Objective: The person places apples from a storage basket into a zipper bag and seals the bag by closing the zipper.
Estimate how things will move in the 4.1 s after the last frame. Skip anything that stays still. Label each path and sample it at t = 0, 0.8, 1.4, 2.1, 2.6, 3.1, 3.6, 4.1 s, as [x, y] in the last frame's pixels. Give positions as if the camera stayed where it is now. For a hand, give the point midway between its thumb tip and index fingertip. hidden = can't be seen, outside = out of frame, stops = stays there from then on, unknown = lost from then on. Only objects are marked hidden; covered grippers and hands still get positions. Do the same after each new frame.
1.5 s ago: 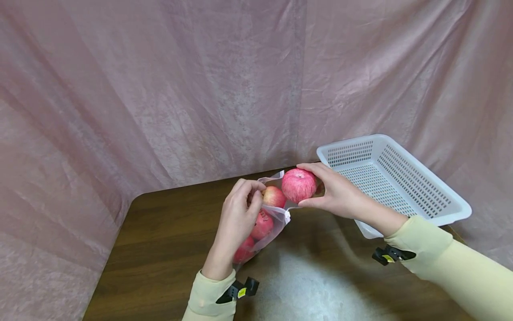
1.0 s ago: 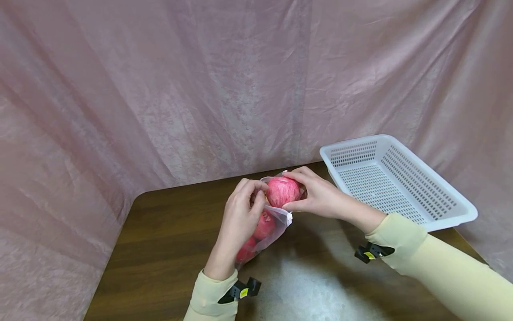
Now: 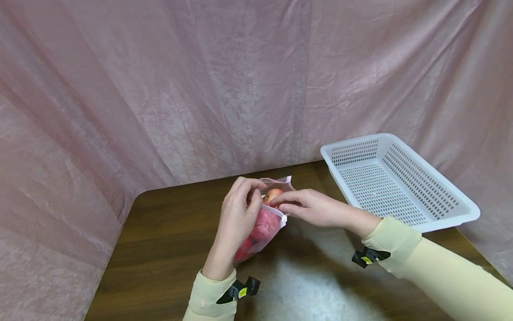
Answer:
clear zipper bag: [263, 223] [269, 220] [266, 220] [276, 209] [278, 202] [282, 201] stops
left hand: [258, 189] [258, 190] [256, 192] [263, 202] [270, 213] [285, 233] [280, 223] [265, 217]
right hand: [274, 206] [287, 182] [282, 184] [294, 171] [298, 167] [305, 163] [308, 162] [311, 160]

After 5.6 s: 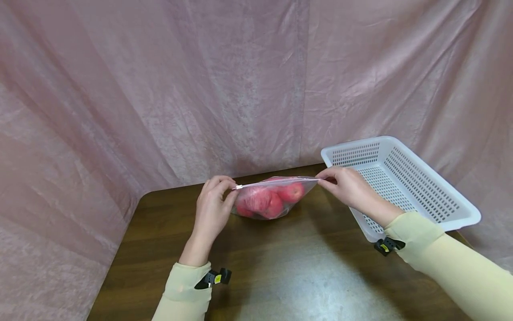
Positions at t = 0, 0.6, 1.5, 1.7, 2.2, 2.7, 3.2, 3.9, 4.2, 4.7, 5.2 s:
left hand: [236, 190] [240, 195] [242, 197] stops
right hand: [314, 181] [316, 187] [299, 186] [292, 185] [282, 188] [271, 189] [261, 190] [251, 194] [248, 196] stops

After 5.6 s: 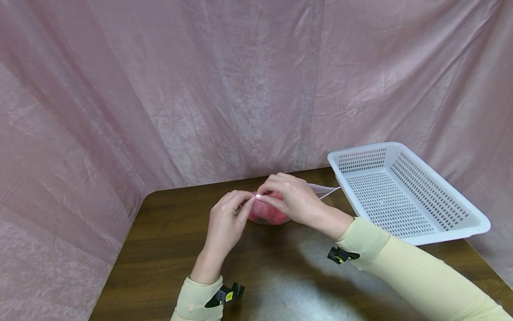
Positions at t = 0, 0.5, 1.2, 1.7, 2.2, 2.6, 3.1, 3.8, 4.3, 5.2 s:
right hand: [256, 198] [256, 198] [258, 198] [260, 199] [263, 197] [264, 198] stops

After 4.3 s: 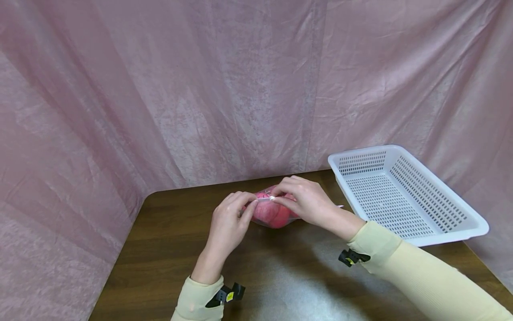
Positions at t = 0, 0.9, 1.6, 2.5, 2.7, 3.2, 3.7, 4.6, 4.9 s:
right hand: [271, 199] [268, 201] [268, 203] [272, 203] [273, 203] [276, 203] [278, 204] [282, 205] [283, 205]

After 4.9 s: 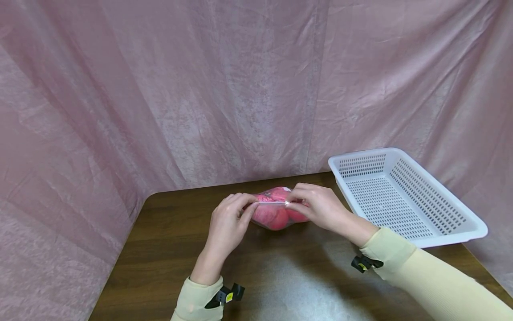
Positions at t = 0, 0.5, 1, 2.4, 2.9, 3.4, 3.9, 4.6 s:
right hand: [284, 206] [287, 206] [287, 205] [281, 209] [283, 209] [286, 208] [289, 207] [294, 207]

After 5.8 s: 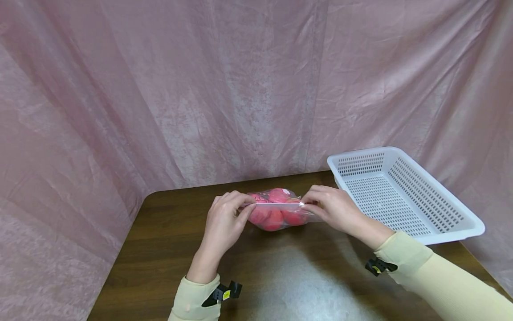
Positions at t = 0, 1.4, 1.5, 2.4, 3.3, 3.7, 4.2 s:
right hand: [299, 206] [301, 208] [303, 208] [310, 210] [315, 210] [317, 210] [320, 209]

